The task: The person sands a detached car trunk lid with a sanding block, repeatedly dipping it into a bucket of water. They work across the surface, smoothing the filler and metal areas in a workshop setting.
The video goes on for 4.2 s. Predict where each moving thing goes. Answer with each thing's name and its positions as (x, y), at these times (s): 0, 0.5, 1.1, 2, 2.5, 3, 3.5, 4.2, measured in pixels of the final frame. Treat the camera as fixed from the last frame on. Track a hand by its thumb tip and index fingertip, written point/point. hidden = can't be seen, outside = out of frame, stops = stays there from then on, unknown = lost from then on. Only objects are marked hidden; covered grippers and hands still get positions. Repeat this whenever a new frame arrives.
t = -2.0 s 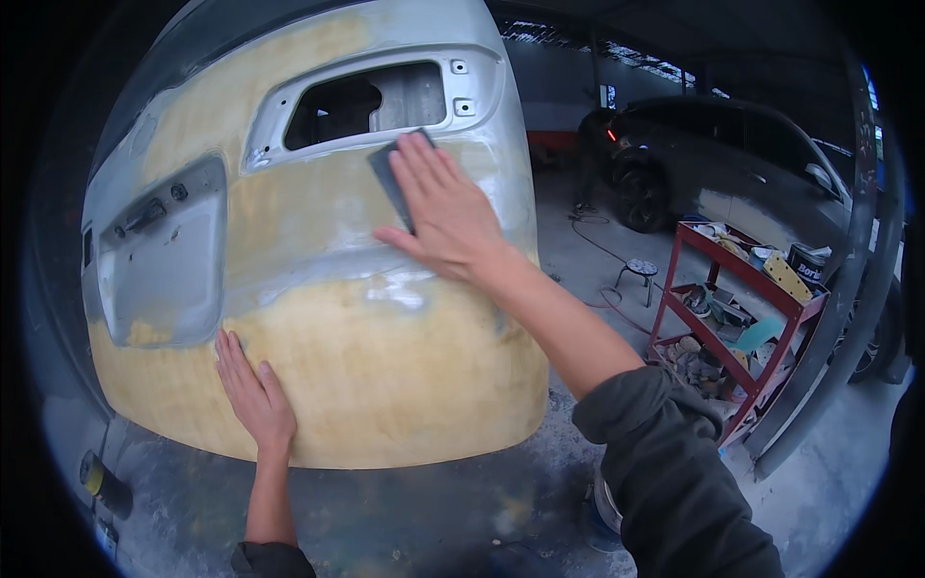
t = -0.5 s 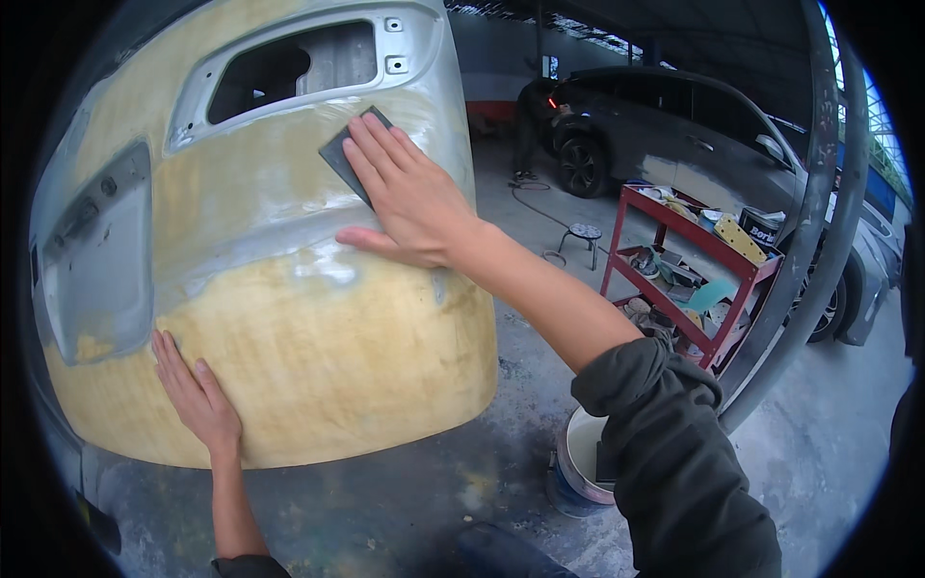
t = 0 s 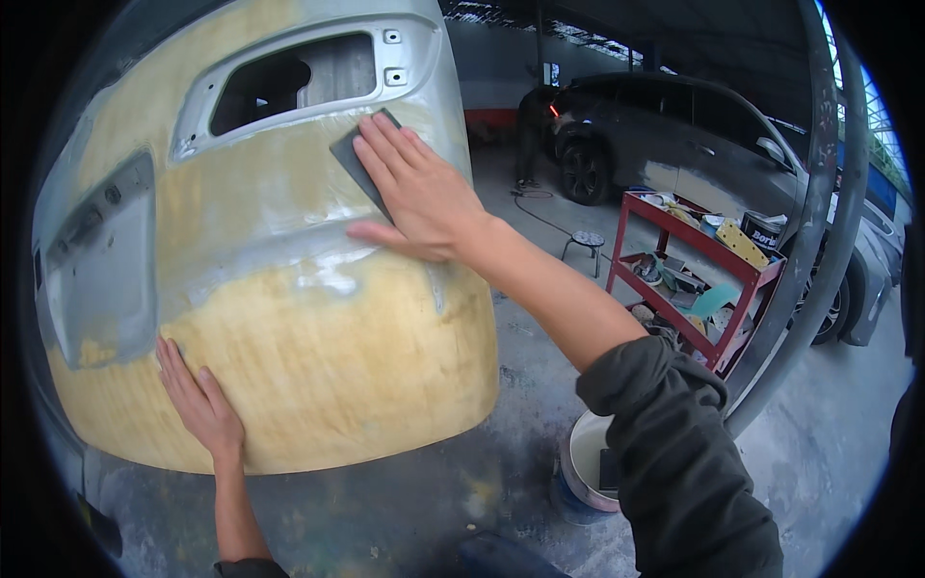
dark sandpaper pad: (370, 156) (374, 133) (397, 216) (235, 195) (292, 131) (275, 231) (391, 225) (442, 397)
right hand: (344, 229)/(362, 132) (342, 200)/(371, 112) (379, 277)/(390, 184) (228, 294)/(236, 188) (247, 204)/(297, 107) (283, 320)/(274, 220) (400, 271)/(379, 217) (445, 439)/(442, 394)

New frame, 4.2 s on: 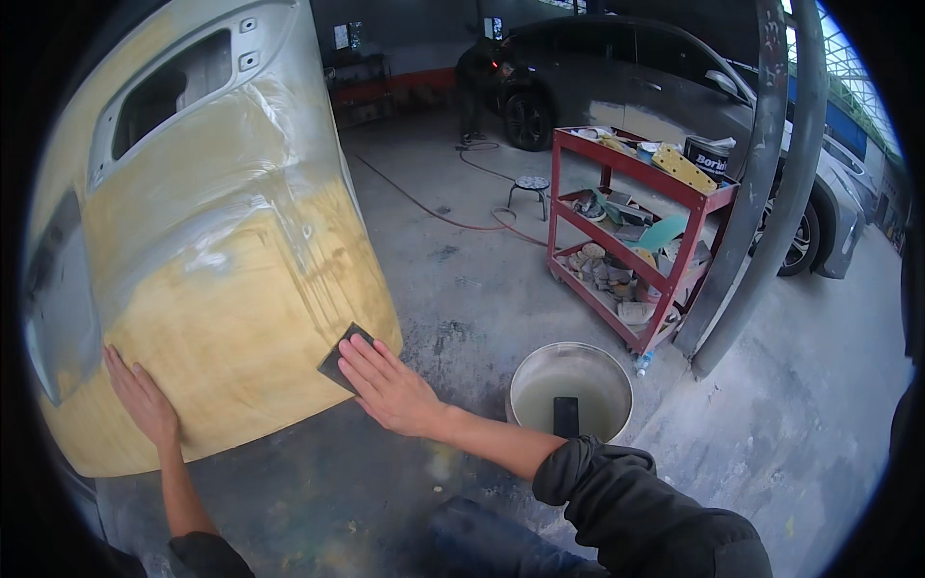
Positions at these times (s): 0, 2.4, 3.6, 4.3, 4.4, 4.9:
dark sandpaper pad: (348, 360) (516, 480) (517, 484) (317, 120) (348, 136) (377, 371)
left hand: (131, 365)/(108, 346) (190, 288)/(163, 252) (199, 316)/(166, 272) (249, 237)/(282, 186) (265, 209)/(304, 158) (174, 287)/(201, 227)
right hand: (361, 403)/(344, 357) (513, 493)/(513, 482) (518, 465)/(501, 477) (342, 88)/(318, 118) (374, 101)/(350, 132) (410, 341)/(392, 347)

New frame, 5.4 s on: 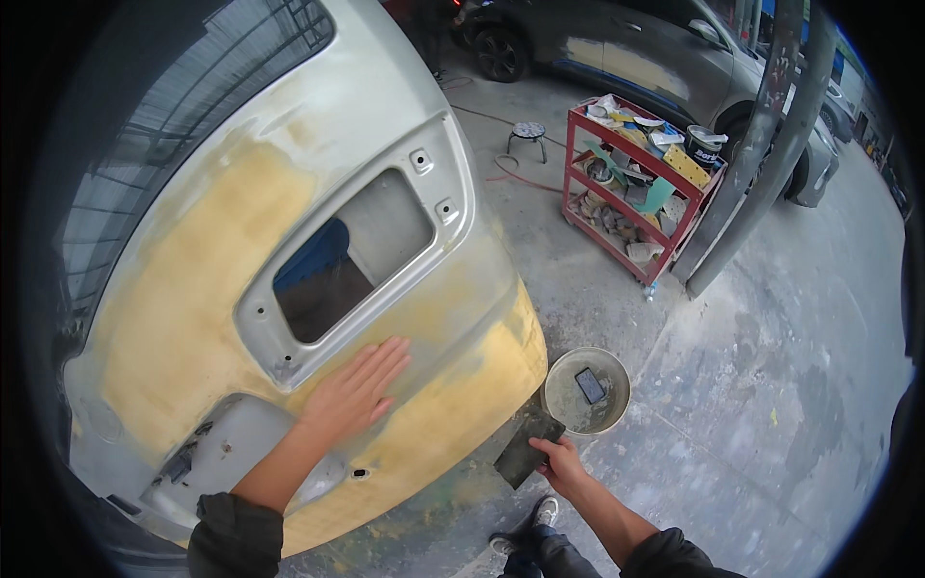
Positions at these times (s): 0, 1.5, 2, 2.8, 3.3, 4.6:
dark sandpaper pad: (528, 449) (411, 336) (397, 293) (357, 349) (348, 372) (327, 419)
left hand: (388, 403)/(403, 353) (152, 343)/(156, 291) unknown
right hand: (531, 438)/(532, 436) (393, 366)/(424, 315) (358, 322)/(404, 269) (333, 371)/(367, 318) (325, 390)/(356, 350) (328, 429)/(327, 393)

